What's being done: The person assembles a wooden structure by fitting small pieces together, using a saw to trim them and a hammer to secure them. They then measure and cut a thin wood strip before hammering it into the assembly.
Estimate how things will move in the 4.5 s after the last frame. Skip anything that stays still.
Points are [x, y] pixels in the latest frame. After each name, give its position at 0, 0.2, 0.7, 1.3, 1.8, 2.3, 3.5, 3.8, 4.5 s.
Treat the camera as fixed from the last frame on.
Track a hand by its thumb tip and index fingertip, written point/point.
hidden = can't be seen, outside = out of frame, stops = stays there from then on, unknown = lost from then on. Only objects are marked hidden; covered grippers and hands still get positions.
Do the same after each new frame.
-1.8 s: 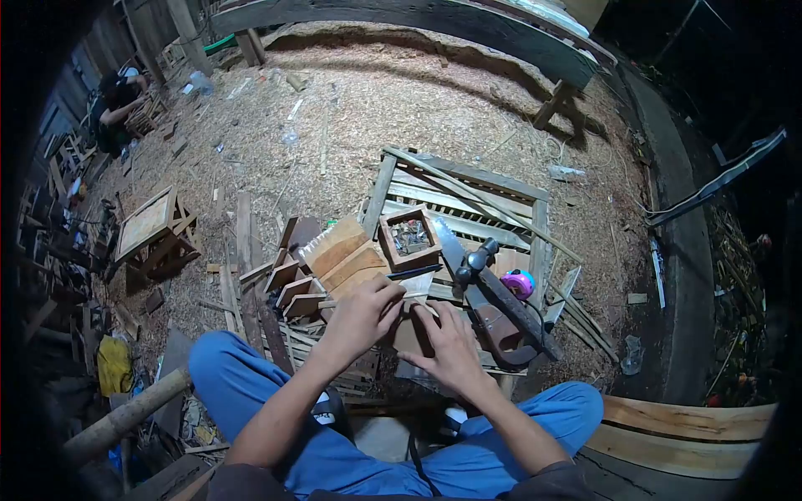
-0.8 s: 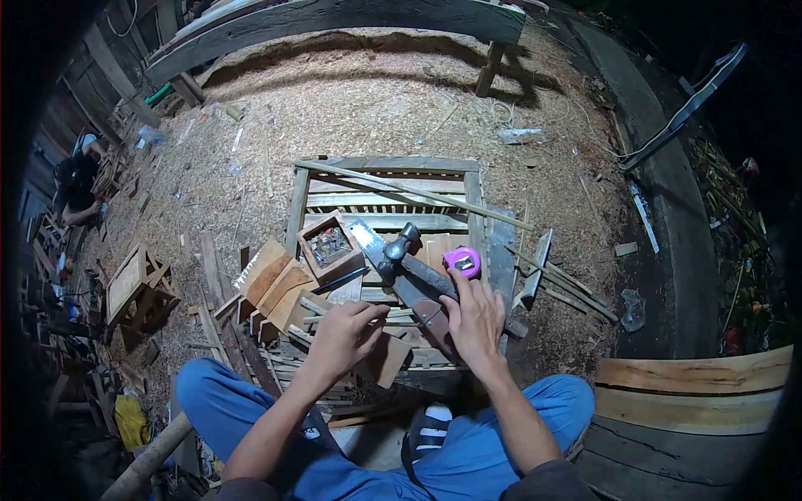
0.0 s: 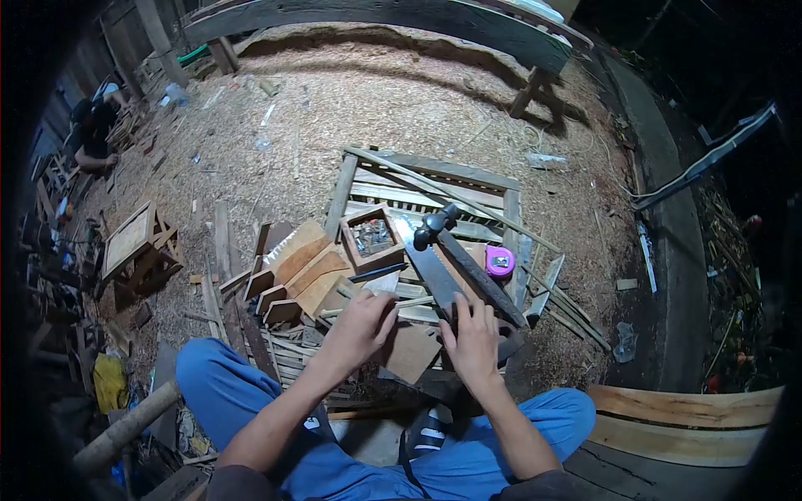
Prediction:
hand saw with wooden handle: [444, 286] [442, 285] [436, 286] [427, 290] [427, 293] [396, 309] [356, 310] [373, 309] [439, 314]
thin wood strip: [401, 303] [402, 307] [400, 310] [395, 312] [394, 317] [369, 315] [339, 327] [362, 340] [411, 326]
left hand: [396, 315]/[393, 302] [396, 320]/[394, 307] [392, 321]/[390, 309] [385, 327]/[387, 314] [387, 326]/[385, 316] [364, 335]/[357, 309] [350, 348]/[348, 334] [353, 353]/[354, 334] [399, 343]/[397, 331]
right hand: [445, 324]/[459, 294] [448, 324]/[467, 287] [440, 327]/[467, 285] [433, 333]/[443, 316] [438, 325]/[436, 313] [401, 326]/[407, 309] [384, 384]/[391, 343] [412, 371]/[415, 337] [454, 370]/[463, 348]

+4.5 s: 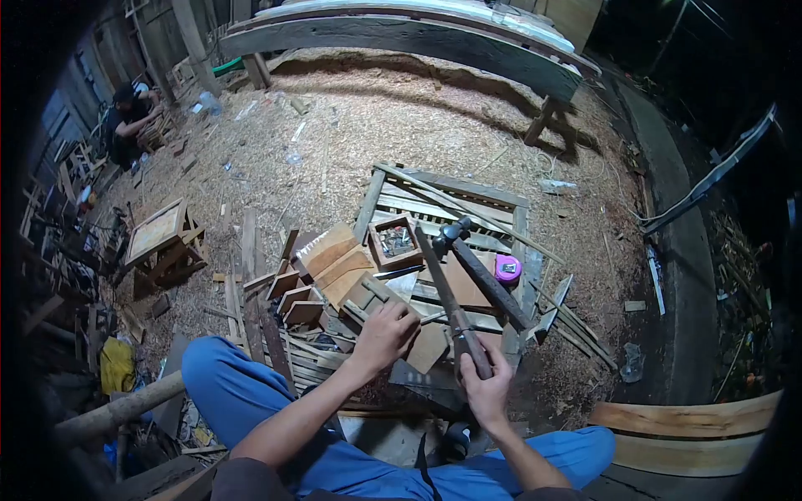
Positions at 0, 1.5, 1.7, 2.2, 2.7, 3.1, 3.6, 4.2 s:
hand saw with wooden handle: [451, 304] [445, 340] [445, 340] [442, 340] [445, 341] [445, 340] [444, 339] [448, 346]
thin wood strip: [426, 319] [366, 332] stops
left hand: [414, 334]/[413, 323] [424, 321]/[420, 316] stops
right hand: [463, 357]/[471, 340] [460, 393]/[470, 365] [459, 396]/[469, 369] [454, 392]/[464, 366] [460, 394]/[470, 368] [460, 393]/[469, 369] [461, 388]/[470, 363] [466, 398]/[476, 373]

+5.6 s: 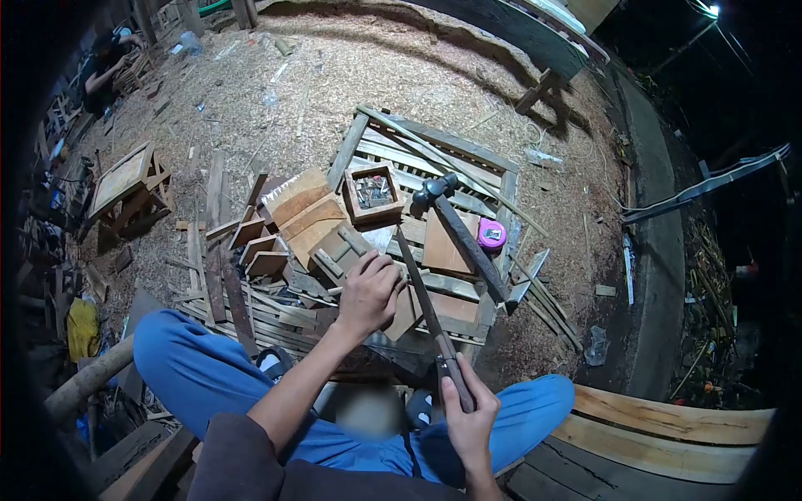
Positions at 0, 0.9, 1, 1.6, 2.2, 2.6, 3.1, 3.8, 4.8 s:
hand saw with wooden handle: [432, 321] [428, 311] [429, 313] [434, 319] [428, 306] [427, 301] [430, 308] [425, 298] [432, 321]
right hand: [446, 380]/[458, 354] [442, 364]/[455, 340] [443, 367]/[456, 342] [450, 376]/[463, 351] [441, 357]/[453, 334] [441, 357]/[454, 334] [444, 364]/[456, 341] [436, 353]/[448, 329] [441, 375]/[453, 353]

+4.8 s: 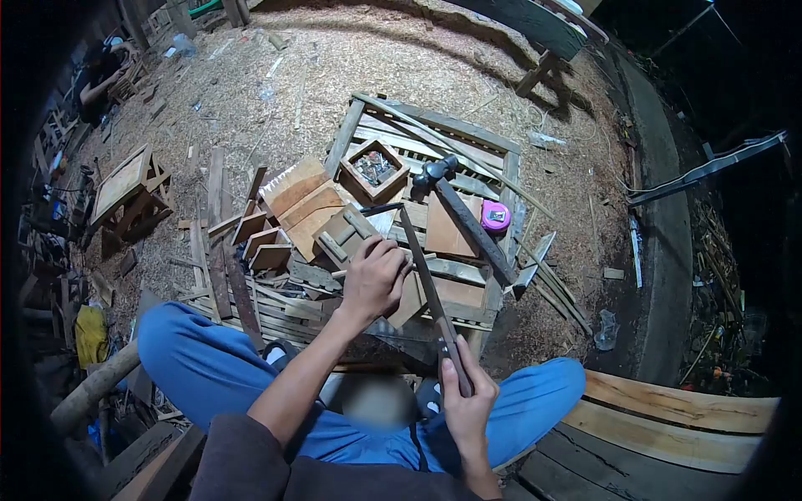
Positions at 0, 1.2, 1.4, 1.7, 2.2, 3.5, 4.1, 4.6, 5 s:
hand saw with wooden handle: [436, 307] [433, 294] [436, 303] [431, 288] [440, 314] [436, 306] [433, 299] [440, 319] [439, 322]
right hand: [446, 363]/[458, 339] [443, 351]/[458, 326] [448, 363]/[462, 338] [442, 344]/[457, 320] [453, 373]/[469, 348] [447, 362]/[462, 340] [444, 357]/[459, 332] [449, 374]/[463, 349] [447, 379]/[462, 355]

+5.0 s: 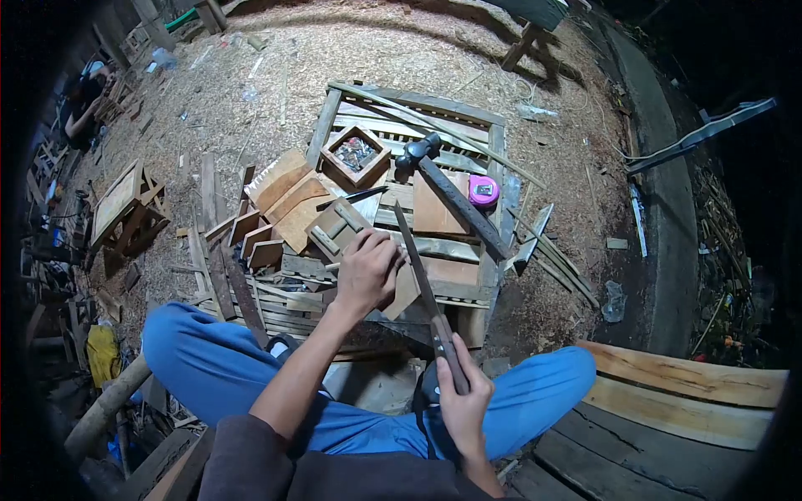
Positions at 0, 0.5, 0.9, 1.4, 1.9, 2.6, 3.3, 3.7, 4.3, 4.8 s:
hand saw with wooden handle: [430, 302] [429, 300] [421, 274] [425, 280] [430, 295] [431, 295] [432, 293] [426, 280] [418, 260] [426, 275]
right hand: [442, 360]/[456, 334] [443, 359]/[458, 331] [435, 333]/[449, 307] [441, 338]/[455, 313] [443, 353]/[456, 327] [443, 352]/[456, 327] [449, 352]/[464, 327] [442, 338]/[457, 313] [432, 317]/[446, 294] [441, 336]/[454, 311]

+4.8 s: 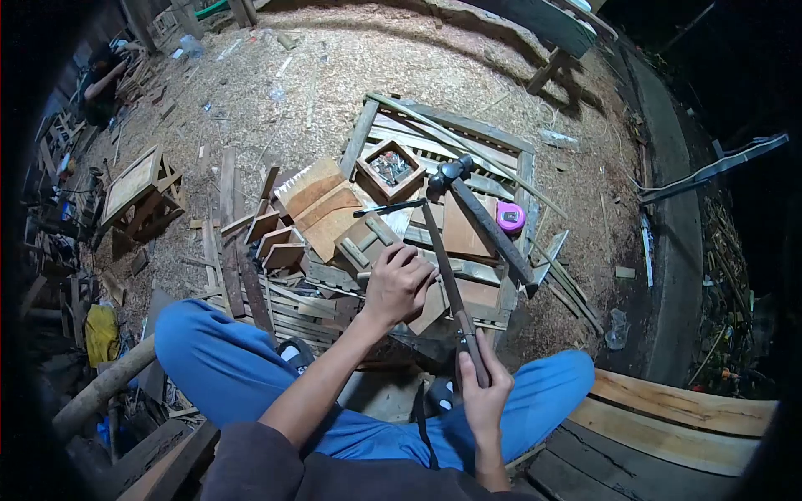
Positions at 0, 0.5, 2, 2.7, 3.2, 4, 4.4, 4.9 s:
hand saw with wooden handle: [454, 296] [455, 307] [461, 316] [456, 305] [461, 313] [456, 299] stops
right hand: [464, 355]/[478, 332] [463, 363]/[478, 340] [470, 373]/[484, 350] [465, 362]/[480, 339] [469, 370]/[484, 348] [461, 357]/[478, 336] [463, 350]/[478, 327] [463, 348]/[478, 327]

